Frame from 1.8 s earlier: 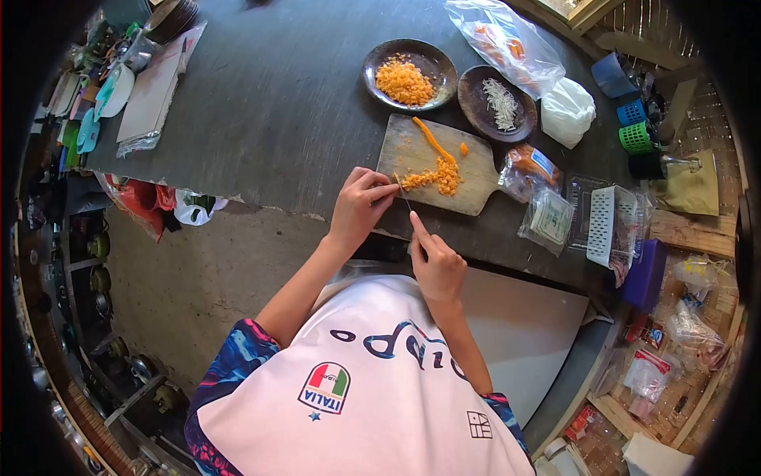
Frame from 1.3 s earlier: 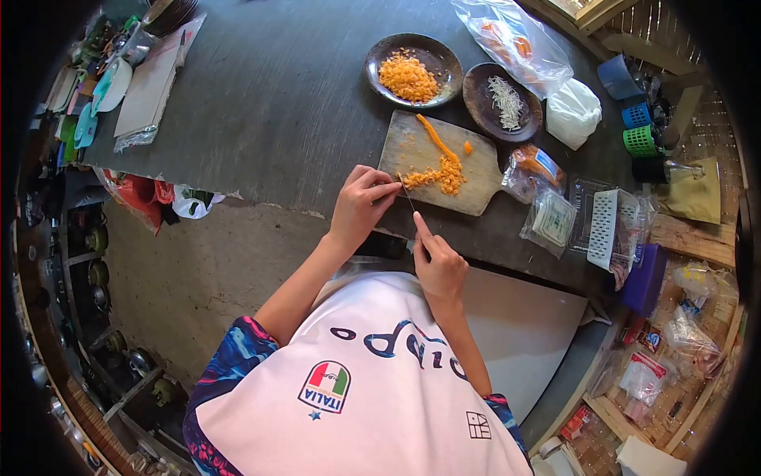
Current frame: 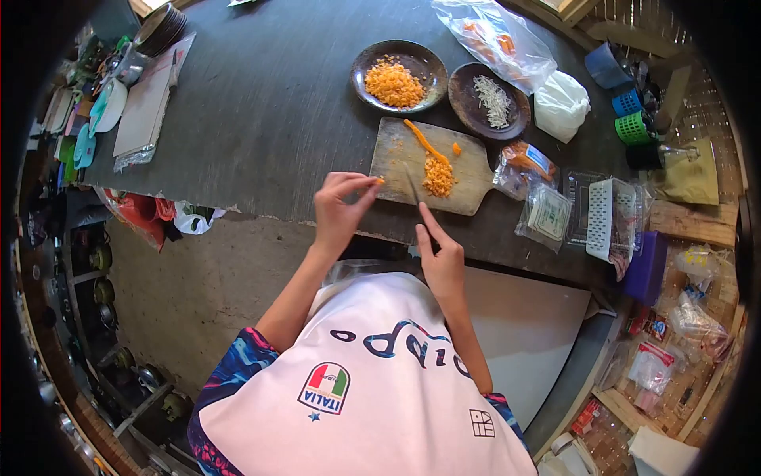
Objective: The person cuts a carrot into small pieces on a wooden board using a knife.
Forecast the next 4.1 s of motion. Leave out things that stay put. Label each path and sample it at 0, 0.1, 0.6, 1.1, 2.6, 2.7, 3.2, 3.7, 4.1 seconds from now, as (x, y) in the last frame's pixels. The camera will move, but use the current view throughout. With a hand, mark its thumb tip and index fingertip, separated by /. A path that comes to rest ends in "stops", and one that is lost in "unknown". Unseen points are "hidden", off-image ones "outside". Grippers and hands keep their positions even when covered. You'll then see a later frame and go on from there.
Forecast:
small kitchen knife: (417, 198) (400, 199) (426, 200) (426, 204) (416, 192) (421, 203) (422, 208) stops
short bunch of carrot strips: (380, 180) (367, 172) (409, 190) (409, 184) (397, 185) (398, 186) (407, 185) stops
left hand: (374, 190)/(374, 178) (362, 180)/(361, 169) (404, 199)/(405, 189) stops
right hand: (418, 229)/(422, 205) (404, 231)/(406, 205) (428, 229)/(433, 206) (430, 237)/(431, 209) (423, 233)/(421, 201) (426, 243)/(424, 211) stops

